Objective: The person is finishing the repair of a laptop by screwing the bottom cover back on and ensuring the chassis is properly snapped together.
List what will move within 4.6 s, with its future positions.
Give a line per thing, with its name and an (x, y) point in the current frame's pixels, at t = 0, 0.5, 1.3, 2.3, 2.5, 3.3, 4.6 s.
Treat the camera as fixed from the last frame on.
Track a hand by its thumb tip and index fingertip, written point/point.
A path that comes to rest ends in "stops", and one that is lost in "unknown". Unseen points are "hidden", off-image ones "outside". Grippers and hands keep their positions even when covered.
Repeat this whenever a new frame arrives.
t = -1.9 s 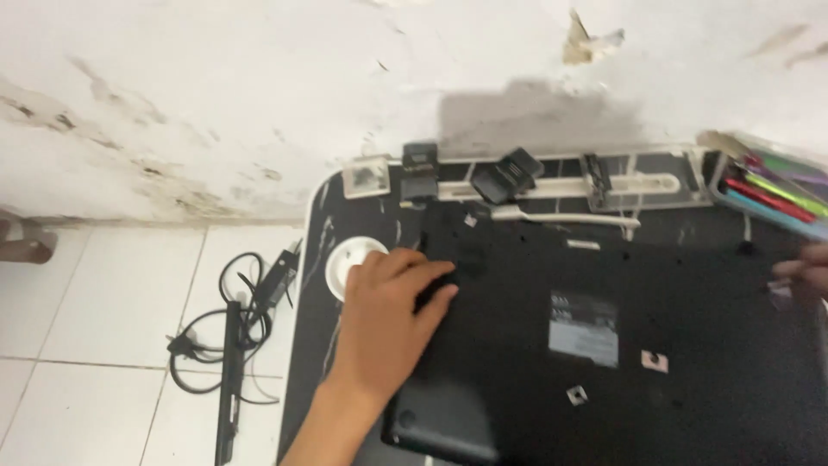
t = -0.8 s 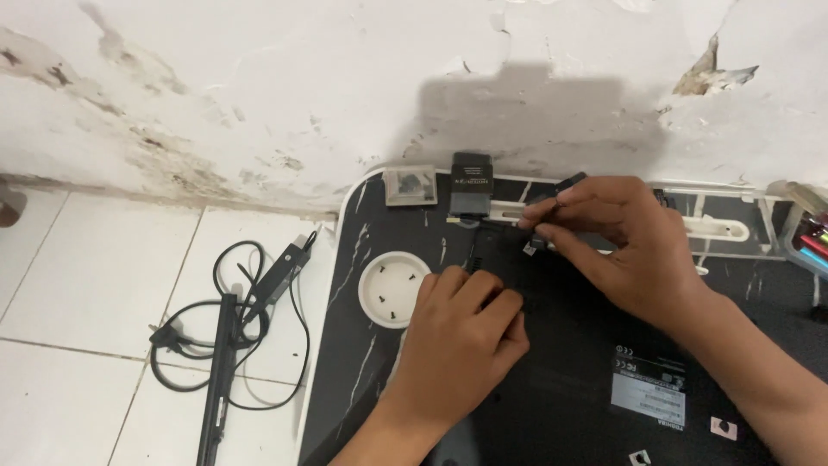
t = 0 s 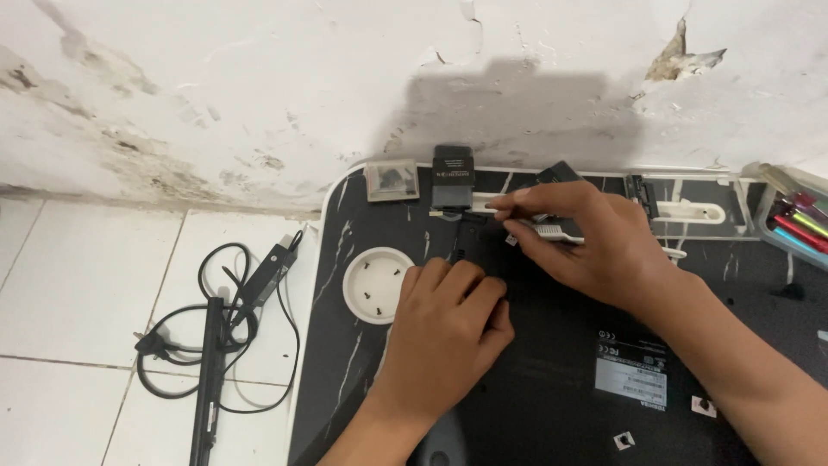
thin dark precision screwdriver: (502, 214) (510, 210) (504, 225) (517, 209) (518, 208) (512, 211) (513, 217)
right hand: (512, 231)/(515, 202) (510, 228)/(523, 196) (493, 237)/(503, 225) (516, 230)/(529, 187) (513, 225)/(521, 198) (508, 234)/(516, 195) (504, 238)/(518, 202)

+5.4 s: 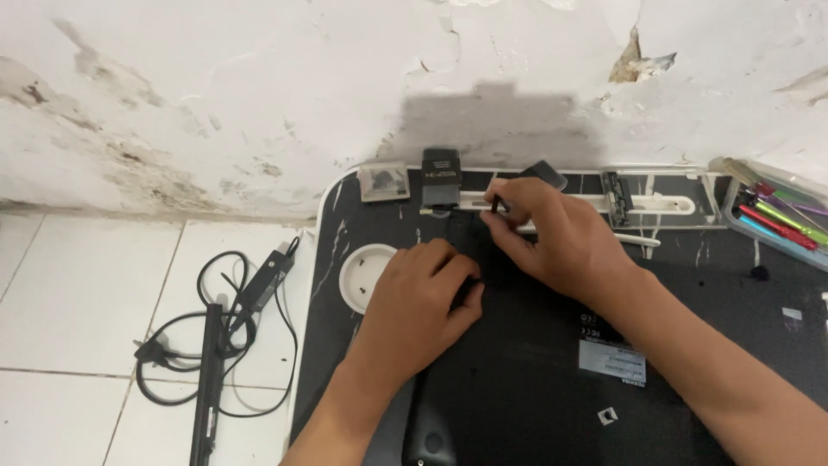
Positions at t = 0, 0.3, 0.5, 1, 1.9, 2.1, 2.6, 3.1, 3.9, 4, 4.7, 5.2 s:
thin dark precision screwdriver: (495, 205) (492, 210) (495, 211) (481, 213) (493, 199) (478, 194) (468, 201) (466, 200) (460, 203) (462, 201) (466, 201) (474, 205)
left hand: (477, 285)/(475, 274) (478, 285)/(476, 273) (479, 286)/(476, 275) (479, 288)/(474, 276) (479, 286)/(477, 276) (479, 287)/(477, 275) (478, 288)/(475, 277) (479, 288)/(475, 276) (473, 287)/(466, 286) (473, 288)/(466, 288) (472, 299)/(463, 302) (462, 309)/(459, 307)
right hand: (486, 224)/(493, 187) (488, 220)/(497, 186) (487, 224)/(495, 190) (485, 224)/(483, 196) (487, 215)/(496, 184) (468, 211)/(477, 180) (461, 216)/(472, 175) (464, 222)/(469, 179) (456, 228)/(459, 179) (458, 230)/(462, 174) (459, 222)/(470, 184) (473, 226)/(479, 190)

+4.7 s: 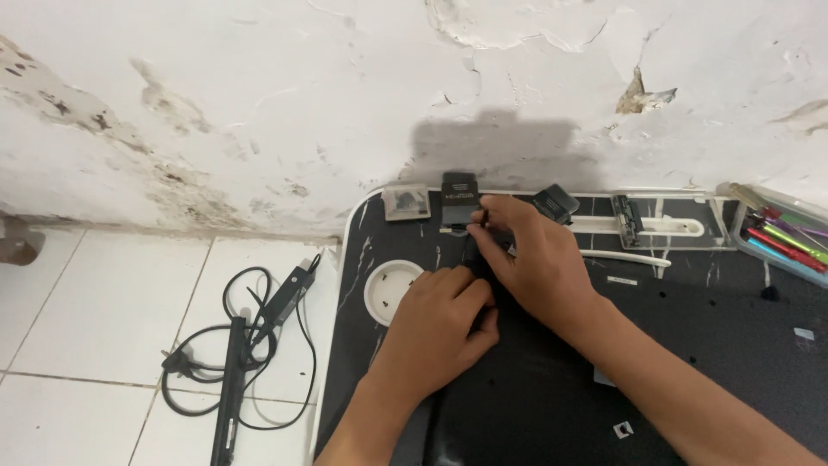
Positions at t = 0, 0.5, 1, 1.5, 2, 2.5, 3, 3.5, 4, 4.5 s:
thin dark precision screwdriver: (484, 217) (492, 222) (493, 224) (508, 227) (655, 311) outside outside outside outside outside
left hand: (490, 310)/(481, 312) (480, 319)/(478, 317) (475, 321)/(473, 319) (480, 316)/(476, 313) (569, 375)/(567, 372) (724, 396)/(713, 406) (655, 356)/(641, 359) (668, 308)/(666, 280) (747, 308)/(747, 309) outside
right hand: (478, 237)/(488, 202) (490, 242)/(497, 207) (489, 239)/(503, 212) (500, 232)/(498, 219) (792, 307)/(780, 316) outside (826, 319)/(827, 310) outside outside outside

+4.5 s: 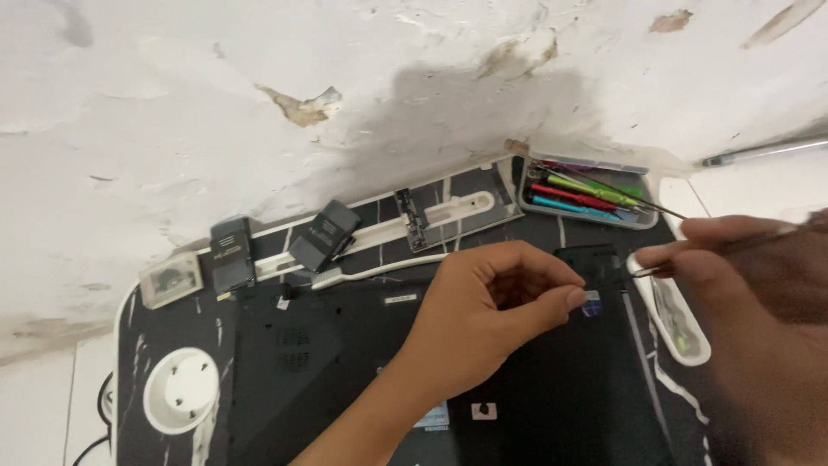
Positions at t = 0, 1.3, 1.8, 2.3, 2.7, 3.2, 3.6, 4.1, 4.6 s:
thin dark precision screwdriver: (712, 251) hidden hidden (578, 243) (585, 240) (583, 243) (587, 247) (592, 246) (595, 247)
left hand: (581, 290)/(584, 290) (571, 308)/(575, 303) (559, 278)/(562, 245) (563, 257)/(572, 228) (552, 262)/(573, 223) (536, 263)/(561, 218) (448, 307)/(461, 283) (410, 391)/(426, 328) (408, 429)/(412, 341)

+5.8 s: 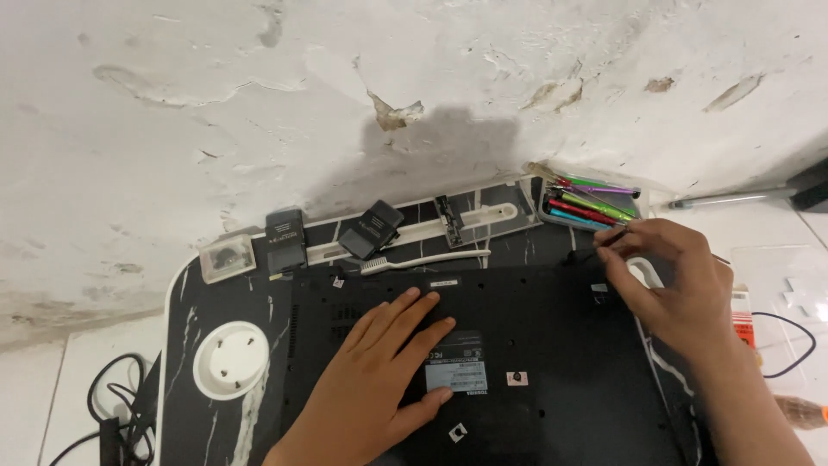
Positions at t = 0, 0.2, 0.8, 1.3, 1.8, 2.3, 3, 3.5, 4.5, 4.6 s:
right hand: (607, 251)/(637, 223) (605, 252)/(642, 220) (604, 252)/(642, 218) (601, 250)/(640, 221) (610, 255)/(641, 223) (617, 257)/(637, 225) (599, 250)/(627, 228) (604, 252)/(635, 219) (606, 253)/(635, 220) (598, 245)/(624, 236)

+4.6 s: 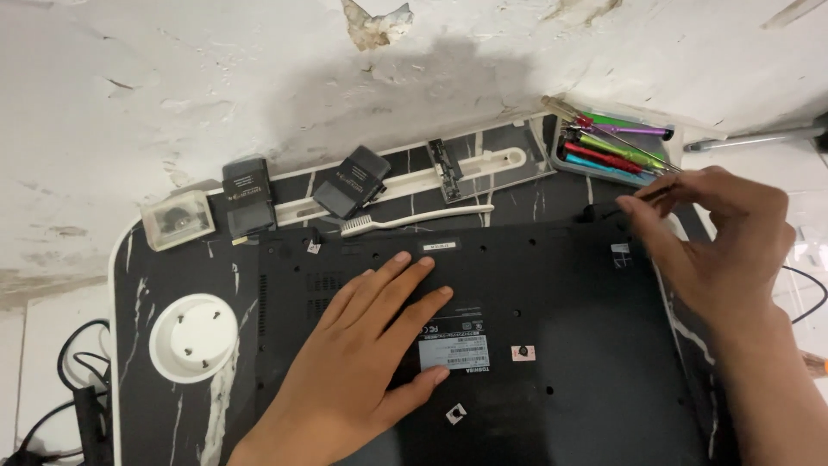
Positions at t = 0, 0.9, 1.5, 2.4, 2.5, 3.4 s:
right hand: (624, 202)/(658, 191) (626, 205)/(663, 184) (636, 210)/(666, 169) (629, 211)/(675, 167) (626, 208)/(664, 168) (645, 209)/(680, 176)

